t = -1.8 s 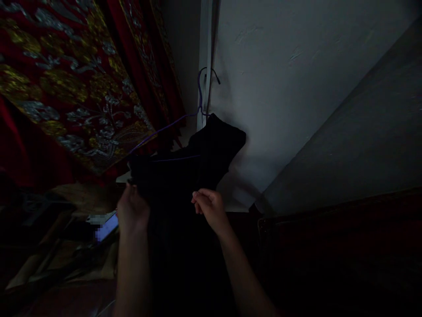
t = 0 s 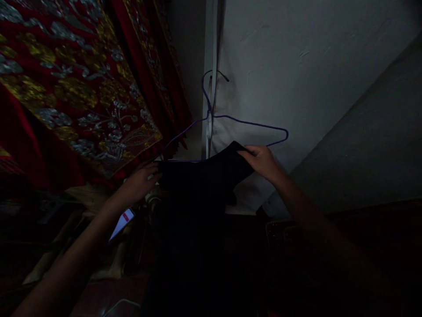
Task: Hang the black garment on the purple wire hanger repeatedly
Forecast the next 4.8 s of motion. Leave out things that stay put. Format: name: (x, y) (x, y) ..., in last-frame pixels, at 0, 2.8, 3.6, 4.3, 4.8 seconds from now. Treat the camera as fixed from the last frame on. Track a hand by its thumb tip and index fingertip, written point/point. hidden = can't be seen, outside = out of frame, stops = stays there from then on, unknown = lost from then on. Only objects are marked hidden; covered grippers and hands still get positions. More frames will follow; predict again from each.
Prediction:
black garment: (194, 229) (206, 217) (203, 222) (205, 222) (208, 223)
purple wire hanger: (212, 125) (245, 133) (216, 126) (220, 124) (220, 124)
left hand: (163, 174)/(164, 176) (167, 156)/(172, 150) (211, 188)/(213, 177) (208, 219)/(204, 205) (211, 223)/(216, 224)
right hand: (238, 151)/(240, 159) (255, 163)/(270, 131) (236, 162)/(248, 124) (208, 215)/(212, 214) (217, 214)/(217, 223)

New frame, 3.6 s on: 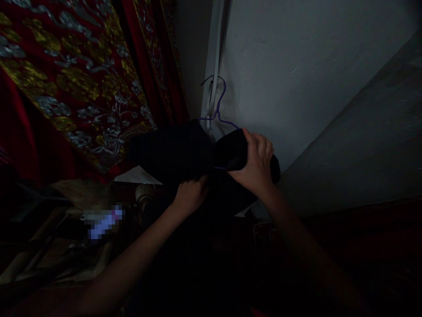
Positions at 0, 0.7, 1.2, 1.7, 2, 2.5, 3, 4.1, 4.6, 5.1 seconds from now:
black garment: (196, 220) (198, 221) (200, 221) (207, 219) (208, 218) (204, 216) (192, 221) (204, 249) (203, 242) (187, 233)
left hand: (205, 188)/(207, 178) (201, 218)/(197, 204) (204, 222)/(209, 222) (217, 207)/(224, 207) (217, 158)/(224, 152) (206, 147)/(206, 147) (157, 169)/(162, 174) (209, 215)/(209, 210) (197, 206)/(193, 208) (147, 181)/(154, 180)
right hand: (231, 164)/(244, 129) (201, 214)/(204, 213) (210, 213)/(210, 222) (230, 149)/(226, 156) (227, 153)/(224, 162) (215, 167)/(213, 173) (207, 203)/(206, 211) (226, 193)/(228, 194) (243, 170)/(245, 178) (219, 154)/(218, 157)

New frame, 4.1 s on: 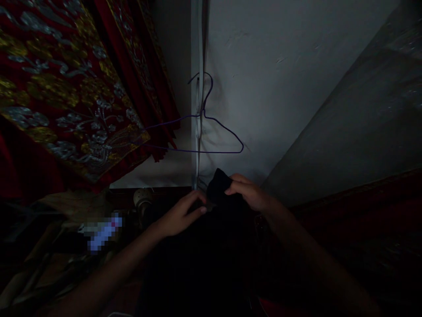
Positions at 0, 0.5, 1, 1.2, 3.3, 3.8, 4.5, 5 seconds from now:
black garment: (204, 248) (204, 241) (188, 234) (189, 230) (212, 211) (222, 227) (181, 230) (199, 210)
purple wire hanger: (202, 123) (202, 123) (202, 123) (202, 123) (212, 114) (205, 138) (151, 154) (198, 125)
left hand: (207, 213)/(208, 208) (195, 205)/(192, 208) (141, 186)/(149, 184) (140, 179)/(149, 175) (179, 127)/(182, 115) (202, 122)/(214, 140) (156, 142)/(153, 154) (187, 166)/(195, 160)
right hand: (221, 190)/(224, 191) (237, 165)/(240, 172) (213, 151)/(212, 155) (233, 151)/(236, 159) (285, 127)/(267, 133) (287, 205)/(271, 187) (232, 146)/(228, 151) (276, 120)/(267, 128)

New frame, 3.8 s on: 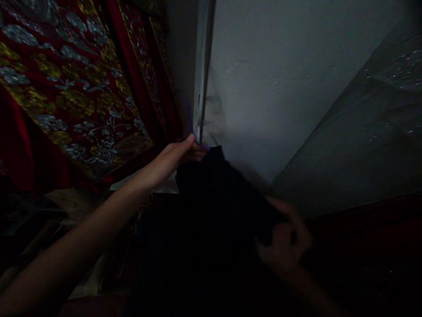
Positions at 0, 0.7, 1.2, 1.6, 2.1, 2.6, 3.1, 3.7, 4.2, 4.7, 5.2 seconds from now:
black garment: (208, 233) (171, 233) (191, 216) (195, 223) (194, 222) (189, 224) (189, 225) (190, 227) (190, 229) (190, 230) (184, 226)
purple wire hanger: (196, 150) (150, 160) (193, 138) stops
left hand: (197, 135)/(208, 151) (157, 149)/(153, 160) (183, 173)/(191, 168) (191, 198)/(200, 188) (190, 217)/(188, 217) (191, 224)/(180, 206) (192, 224)/(181, 209) (197, 228)/(199, 225) (197, 227)/(191, 218) (195, 207)/(198, 197) (172, 142)/(174, 144)
right hand: (270, 218)/(259, 200) (227, 158)/(224, 162) (269, 137)/(262, 143) (263, 150)/(256, 152) (237, 195)/(242, 192) (195, 223)/(198, 228) (194, 224)/(197, 234) (197, 227)/(198, 233) (201, 200)/(201, 204) (198, 155)/(198, 161) (192, 169)/(196, 175)

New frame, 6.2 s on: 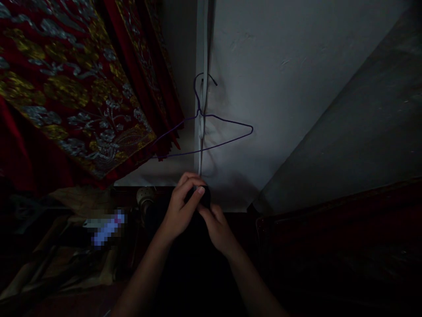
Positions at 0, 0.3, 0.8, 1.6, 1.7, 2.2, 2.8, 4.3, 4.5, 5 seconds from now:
black garment: (196, 251) (202, 251) (207, 234) (195, 227) (193, 228) (197, 233) (198, 232) (215, 206) (218, 204) (196, 238)
purple wire hanger: (200, 122) (200, 122) (200, 122) (200, 122) (200, 122) (200, 122) (200, 122) (202, 117) (183, 117) (178, 174)
left hand: (202, 188)/(207, 189) (207, 211)/(213, 205) (198, 213)/(197, 211) (163, 171)/(162, 176) (167, 174)/(167, 178) (165, 187)/(166, 186) (159, 180)/(156, 184) (167, 134)/(164, 133) (168, 123)/(167, 130) (206, 146)/(219, 172)
right hand: (193, 204)/(193, 214) (211, 206)/(224, 224) (269, 143)/(255, 158) (231, 145)/(241, 156) (232, 146)/(243, 157) (235, 148)/(245, 160) (230, 153)/(240, 165) (326, 114)/(276, 120) (325, 105)/(261, 119) (203, 189)/(206, 149)

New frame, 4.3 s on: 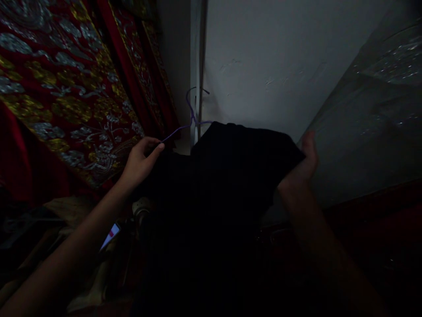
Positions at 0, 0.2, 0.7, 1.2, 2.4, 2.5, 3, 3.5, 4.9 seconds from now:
black garment: (208, 216) (210, 214) (184, 246) (201, 218) (189, 228) (191, 228) (192, 227) (193, 226) (187, 225)
purple wire hanger: (195, 131) (178, 130) (170, 184) (224, 131) (201, 135) stops
left hand: (164, 146)/(161, 145) (165, 136)/(164, 142) (194, 160)/(209, 182) (146, 171)/(160, 170) (188, 222)/(188, 214) (193, 225)/(195, 217) (201, 225)/(207, 223) (203, 225)/(207, 226) unknown
right hand: (304, 130)/(263, 134) (298, 124)/(248, 133) (198, 199)/(199, 160) (239, 160)/(256, 129) (200, 217)/(203, 227) (200, 218)/(203, 226) (203, 218)/(205, 227) (207, 201)/(206, 209) (199, 196)/(201, 205)

